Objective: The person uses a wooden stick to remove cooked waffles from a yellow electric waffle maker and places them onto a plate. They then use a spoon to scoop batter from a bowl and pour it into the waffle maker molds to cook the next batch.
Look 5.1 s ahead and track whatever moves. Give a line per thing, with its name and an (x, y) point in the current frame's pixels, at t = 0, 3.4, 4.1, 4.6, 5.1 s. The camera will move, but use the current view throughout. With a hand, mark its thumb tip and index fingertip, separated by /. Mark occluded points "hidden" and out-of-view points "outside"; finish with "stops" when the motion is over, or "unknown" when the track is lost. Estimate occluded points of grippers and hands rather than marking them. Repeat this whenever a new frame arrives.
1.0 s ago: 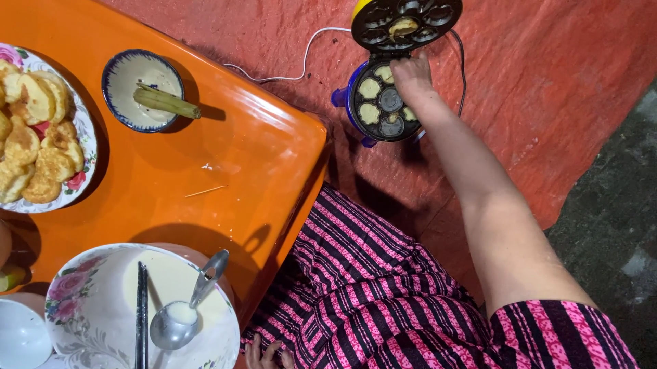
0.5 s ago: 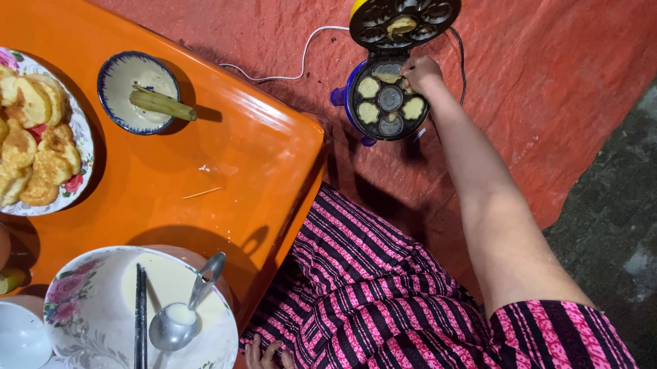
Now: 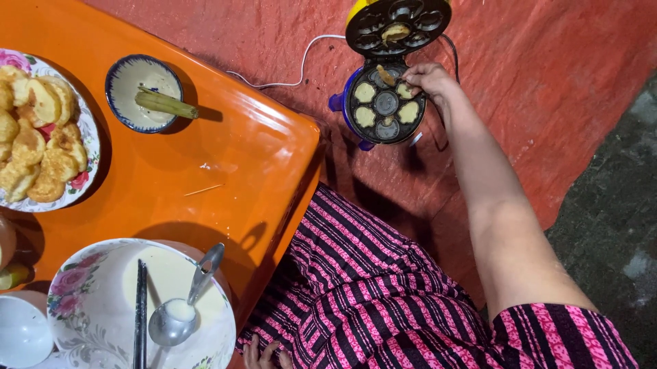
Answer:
thin wooden stick: (398, 82) (25, 109) hidden hidden hidden
small golden waffle: (385, 75) (28, 126) stops
left hand: (282, 349)/(276, 343) (302, 324)/(300, 317) (285, 335)/(281, 323) (279, 340)/(274, 330) (279, 340)/(275, 333)
right hand: (406, 79)/(402, 77) (24, 84)/(15, 82) (443, 116)/(435, 110) (393, 94)/(390, 92) (385, 86)/(381, 86)

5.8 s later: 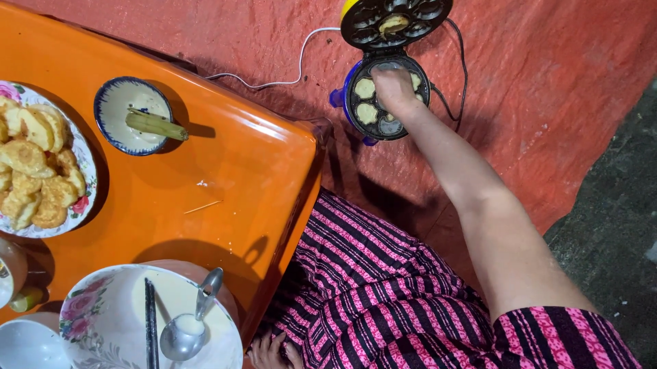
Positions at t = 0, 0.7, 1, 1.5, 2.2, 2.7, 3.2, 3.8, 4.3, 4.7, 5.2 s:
right hand: (387, 84)/(378, 81) (388, 82)/(383, 86) (389, 81)/(383, 81) (391, 75)/(390, 81) (384, 87)/(380, 87) (387, 90)/(383, 91) (386, 90)/(381, 91) (378, 94)/(375, 95) (370, 88)/(371, 87) (375, 94)/(367, 92) (382, 89)/(372, 83)

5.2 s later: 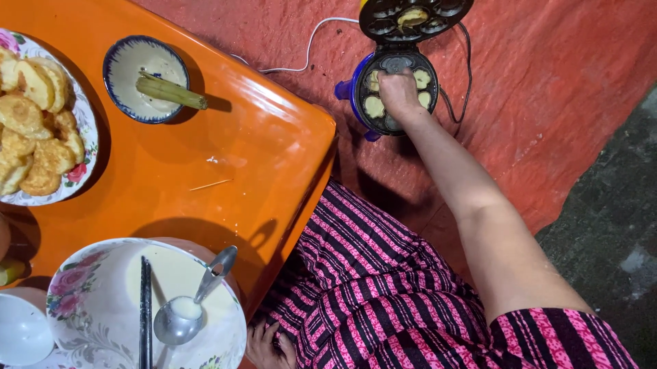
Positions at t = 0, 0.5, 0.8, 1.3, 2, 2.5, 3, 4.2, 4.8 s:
thin wooden stick: hidden hidden hidden hidden hidden hidden (381, 95) (389, 74) (386, 83)
right hand: (391, 87)/(381, 81) (395, 82)/(390, 80) (384, 81)/(383, 81) (386, 92)/(384, 93) (397, 89)/(395, 89) (399, 89)/(391, 88) (390, 86)/(389, 93) (397, 70)/(392, 75) (394, 85)/(388, 89)

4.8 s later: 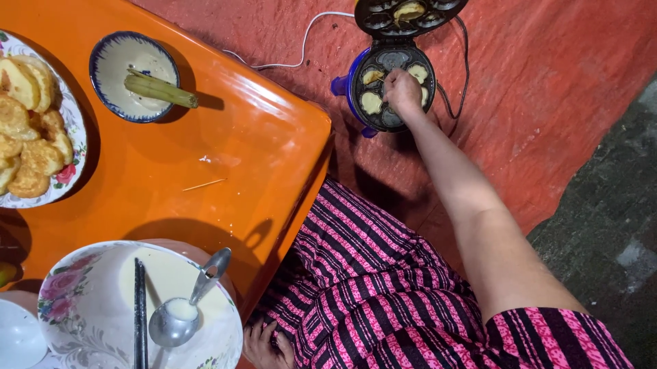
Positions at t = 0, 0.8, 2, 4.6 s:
small golden waffle: (373, 76) (371, 75) (395, 72) (19, 182)
right hand: (390, 82)/(385, 86) (384, 73)/(382, 78) (412, 78)/(411, 75) outside

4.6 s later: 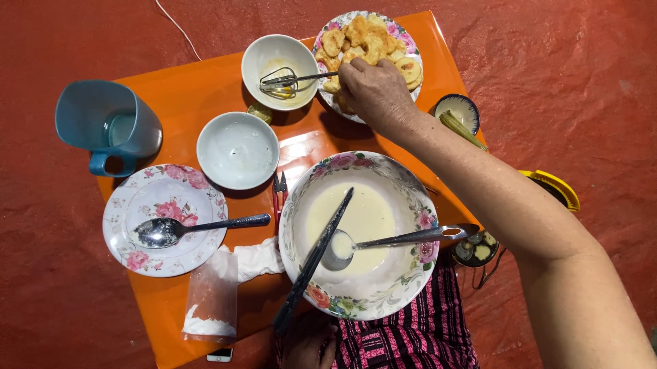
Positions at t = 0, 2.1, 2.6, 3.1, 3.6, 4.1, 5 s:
right hand: (349, 80)/(351, 86) (385, 89)/(397, 91) (362, 81)/(375, 81) (471, 96)/(481, 101) (560, 254)/(569, 261) (486, 249)/(484, 247) (461, 246)/(458, 241)

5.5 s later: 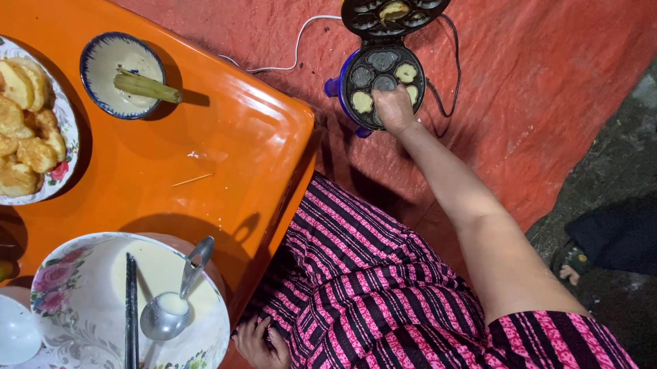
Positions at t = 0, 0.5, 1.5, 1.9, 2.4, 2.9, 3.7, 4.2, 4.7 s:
right hand: (385, 102)/(378, 102) (372, 95)/(371, 95) (381, 96)/(376, 99) (382, 98)/(381, 100) (380, 98)/(379, 102) (378, 97)/(377, 99) (377, 94)/(374, 96) (378, 90)/(375, 90) (384, 87)/(380, 86)

